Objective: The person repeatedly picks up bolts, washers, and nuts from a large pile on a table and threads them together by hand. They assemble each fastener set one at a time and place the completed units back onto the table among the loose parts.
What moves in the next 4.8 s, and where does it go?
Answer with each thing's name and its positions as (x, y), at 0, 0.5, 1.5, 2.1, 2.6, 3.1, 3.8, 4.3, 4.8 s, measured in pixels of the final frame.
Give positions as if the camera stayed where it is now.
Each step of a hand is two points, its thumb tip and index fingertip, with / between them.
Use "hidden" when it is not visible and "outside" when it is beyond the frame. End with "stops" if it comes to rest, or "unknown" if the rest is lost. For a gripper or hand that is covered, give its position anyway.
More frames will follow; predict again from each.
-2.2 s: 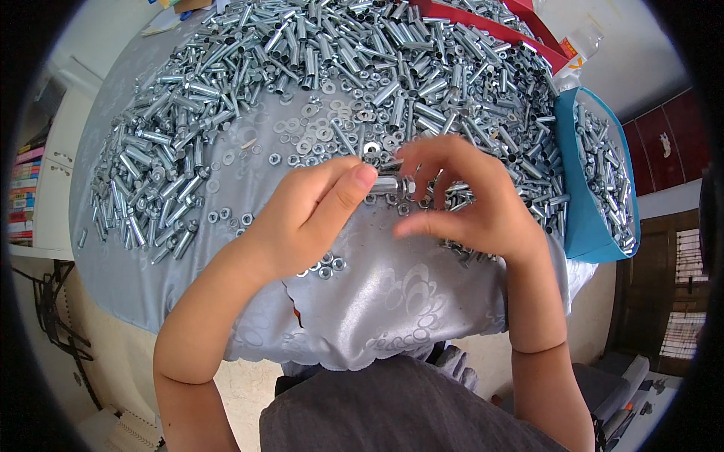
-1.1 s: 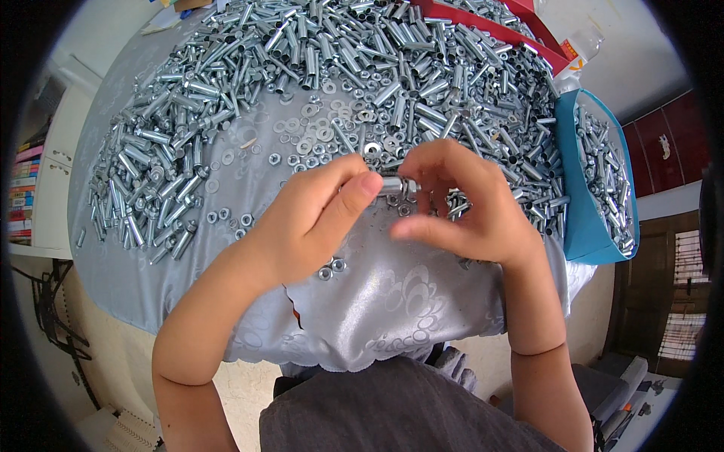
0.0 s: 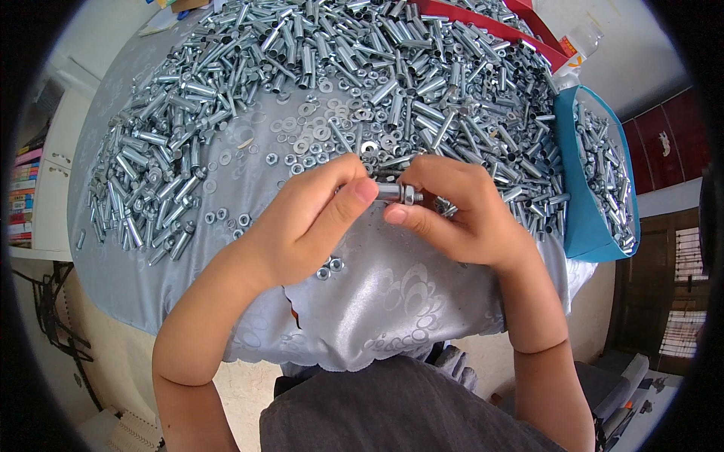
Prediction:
silver threaded bolt: (339, 136) (339, 136) (339, 136) (339, 136) (343, 141) (342, 146) (349, 159) (340, 154) (345, 150)
silver metal sleeve: hidden hidden hidden hidden hidden hidden (392, 167) (379, 185) (390, 179)
left hand: (369, 188)/(354, 208) (316, 146)/(318, 175) (352, 186)/(360, 165) (341, 179)/(336, 165) (332, 149)/(330, 138) (328, 137)/(323, 128) (296, 128)/(307, 96) (277, 121)/(286, 87) (291, 119)/(305, 84)
right hand: (391, 217)/(408, 199) (406, 203)/(416, 237) (456, 124)/(453, 145) (479, 120)/(483, 117) (475, 148)/(500, 148) (480, 161)/(497, 150) (407, 182)/(411, 176) (392, 195)/(393, 182) (412, 171)/(405, 158)

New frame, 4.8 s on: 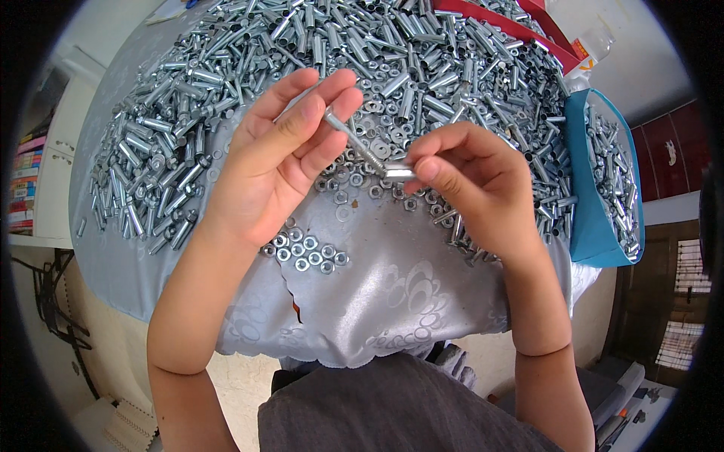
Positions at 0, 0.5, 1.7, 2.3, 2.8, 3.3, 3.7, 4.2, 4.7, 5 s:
silver threaded bolt: (355, 140) (391, 146) (348, 136) (332, 114) (335, 117) (341, 122) (354, 137) (368, 155) (368, 157) (373, 167)
silver metal sleeve: (400, 172) (437, 136) (345, 136) (327, 115) (332, 118) (337, 122) (351, 138) (367, 156) (370, 158) (375, 167)
small metal washer: hidden hidden hidden hidden hidden hidden (427, 145) (414, 157) (407, 161) (393, 172)
left hand: (299, 106)/(315, 71) (362, 140)/(356, 126) (310, 104)/(323, 155) (299, 88)/(315, 149) (301, 88)/(296, 161) (306, 91)/(294, 162) (326, 107)/(308, 168) (346, 122)/(337, 175) (348, 125)/(344, 185) (354, 128)/(347, 185)
right hand: (423, 165)/(416, 151) (461, 120)/(456, 115) (413, 173)/(415, 158) (399, 169)/(386, 131) (396, 168)/(395, 149) (411, 168)/(418, 156) (432, 159)/(437, 147) (418, 159)/(417, 158) (410, 162)/(411, 160) (400, 176)/(399, 162)

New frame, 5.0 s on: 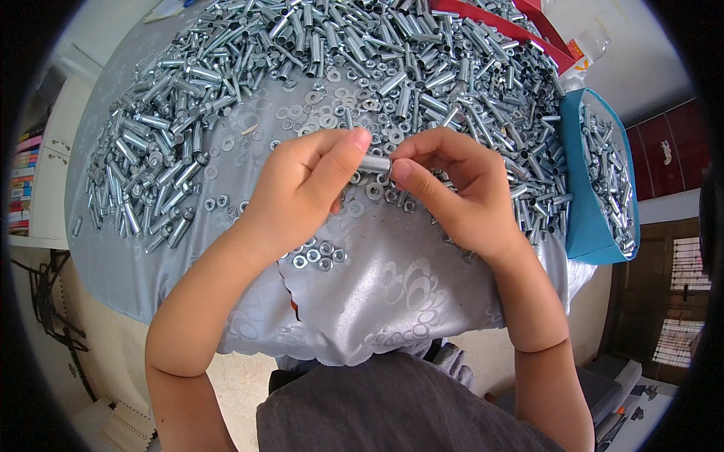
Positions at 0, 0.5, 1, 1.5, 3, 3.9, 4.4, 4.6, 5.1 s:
silver threaded bolt: (371, 164) (342, 122) (344, 124) (352, 136) (363, 146) (359, 141) (370, 149) (378, 161) (373, 158)
silver metal sleeve: (373, 164) (339, 122) (342, 124) (351, 136) (363, 146) (359, 141) (370, 149) (379, 161) (374, 158)
small metal washer: (391, 168) (359, 120) (362, 122) (370, 136) (382, 149) (378, 142) (390, 149) (398, 163) (393, 161)
silver hex nut: hidden hidden (358, 170) (391, 148) (394, 152) (393, 144) (407, 147) (414, 166) (407, 165)
left hand: (354, 125)/(345, 181) (310, 88)/(296, 159) (318, 93)/(301, 159) (330, 105)/(328, 159) (349, 113)/(350, 165) (339, 106)/(322, 167) (349, 114)/(344, 173) (355, 128)/(350, 176) (353, 128)/(347, 179)
right hand: (399, 172)/(397, 159) (381, 181)/(369, 162) (381, 182)/(373, 171) (391, 159)/(393, 152) (391, 179)/(397, 146) (398, 160)/(399, 129) (408, 152)/(401, 149) (414, 149)/(403, 167) (397, 189)/(403, 152)

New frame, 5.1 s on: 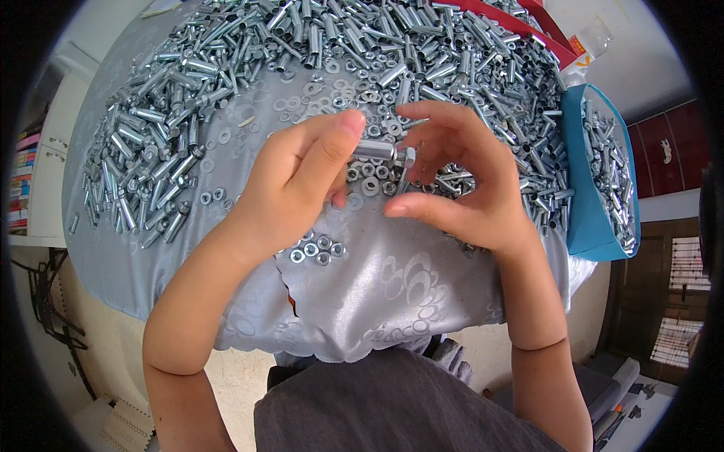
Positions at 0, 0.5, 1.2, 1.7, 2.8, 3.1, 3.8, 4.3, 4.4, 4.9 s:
silver threaded bolt: (373, 149) (374, 154) (383, 173) (381, 170) (382, 168) (395, 197) (387, 169) hidden hidden hidden
silver metal sleeve: (374, 149) (375, 154) (385, 173) (384, 171) (385, 168) (397, 199) (389, 169) hidden hidden hidden
small metal washer: (395, 153) (395, 158) (405, 179) (406, 175) (406, 173) hidden hidden hidden hidden hidden
silver hex nut: (408, 156) (408, 162) (412, 179) (415, 177) (414, 174) (420, 204) (413, 171) hidden hidden hidden
left hand: (353, 117)/(347, 171) (360, 120)/(349, 181) (371, 137)/(367, 184) (370, 136)/(363, 189) (367, 136)/(367, 184) (385, 169)/(361, 197) (369, 150)/(337, 180) (114, 77)/(164, 58) (127, 71)/(184, 48) (399, 215)/(373, 194)
right hand: (398, 181)/(404, 143) (395, 198)/(403, 141) (405, 193)/(417, 170) (398, 201)/(408, 171) (393, 202)/(404, 167) (400, 200)/(411, 196) (404, 180)/(405, 212) (484, 88)/(451, 125) (484, 89)/(454, 124) (517, 82)/(496, 103)

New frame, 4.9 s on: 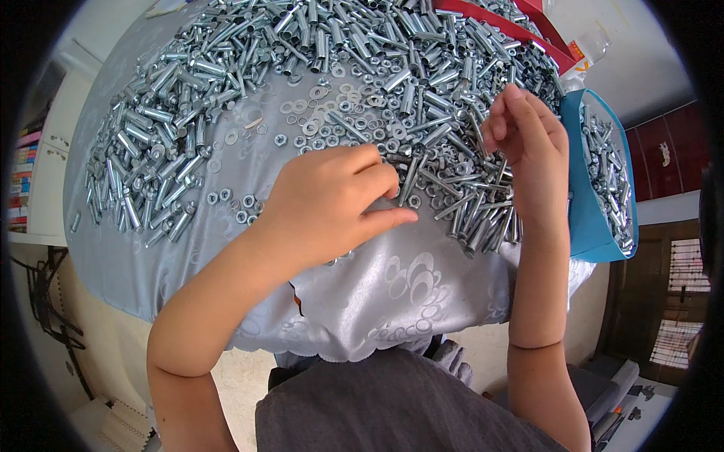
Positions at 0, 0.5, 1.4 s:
left hand: (402, 216)/(378, 196) (393, 206)/(376, 198) (375, 175)/(369, 170)
right hand: (517, 88)/(497, 109) (505, 109)/(509, 115) (442, 145)/(445, 130)

